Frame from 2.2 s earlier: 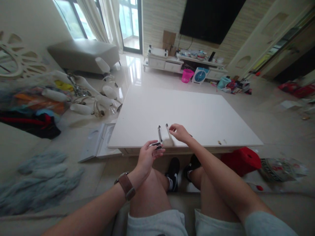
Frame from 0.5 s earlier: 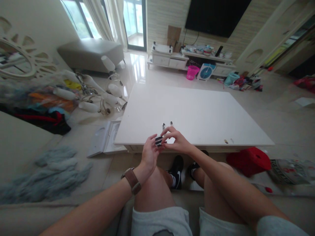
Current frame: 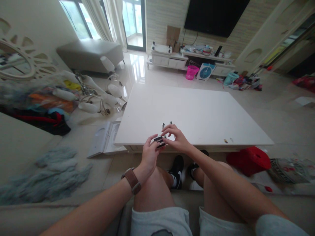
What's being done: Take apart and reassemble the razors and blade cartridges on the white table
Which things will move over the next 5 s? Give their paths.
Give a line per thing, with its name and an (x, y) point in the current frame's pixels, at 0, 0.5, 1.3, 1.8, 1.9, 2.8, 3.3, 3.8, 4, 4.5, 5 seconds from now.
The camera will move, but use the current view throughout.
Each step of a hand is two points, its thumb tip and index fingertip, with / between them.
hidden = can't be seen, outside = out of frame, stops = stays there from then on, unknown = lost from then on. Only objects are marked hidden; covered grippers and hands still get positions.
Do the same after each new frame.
right hand: (163, 139)/(161, 137) (164, 137)/(161, 137) (164, 135)/(162, 138) (162, 137)/(162, 139) (162, 137)/(162, 140) (162, 137)/(164, 142) stops

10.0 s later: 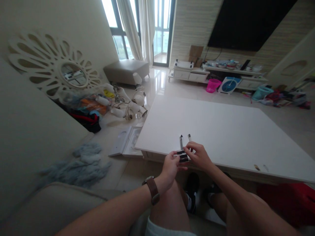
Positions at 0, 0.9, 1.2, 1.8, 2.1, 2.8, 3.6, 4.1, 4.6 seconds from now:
black and white blade cartridge holder: (183, 157) (183, 156) (182, 155) (178, 152) (177, 153) (177, 153) (177, 152) (177, 152) (174, 158)
left hand: (180, 155)/(182, 153) (181, 156)/(181, 153) (181, 156)/(181, 152) (182, 154)/(179, 150) (182, 155)/(179, 151) (182, 154)/(179, 151) (180, 156)/(179, 151) (182, 157)/(178, 151) (177, 160)/(176, 155)
right hand: (184, 147)/(188, 155) (184, 147)/(188, 154) (184, 147)/(186, 152) (181, 153)/(179, 154) (181, 154)/(180, 156) (181, 154)/(180, 156) (180, 153)/(178, 151) (180, 153)/(178, 151) (176, 157)/(175, 157)

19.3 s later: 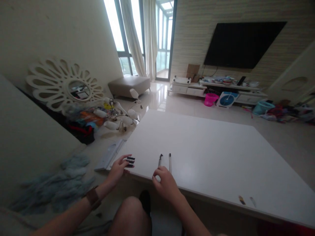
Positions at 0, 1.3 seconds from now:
black and white blade cartridge holder: (130, 162) (179, 149)
left hand: (130, 162)/(131, 156) (181, 152)/(181, 148)
right hand: (155, 178)/(153, 181) (182, 152)/(181, 149)

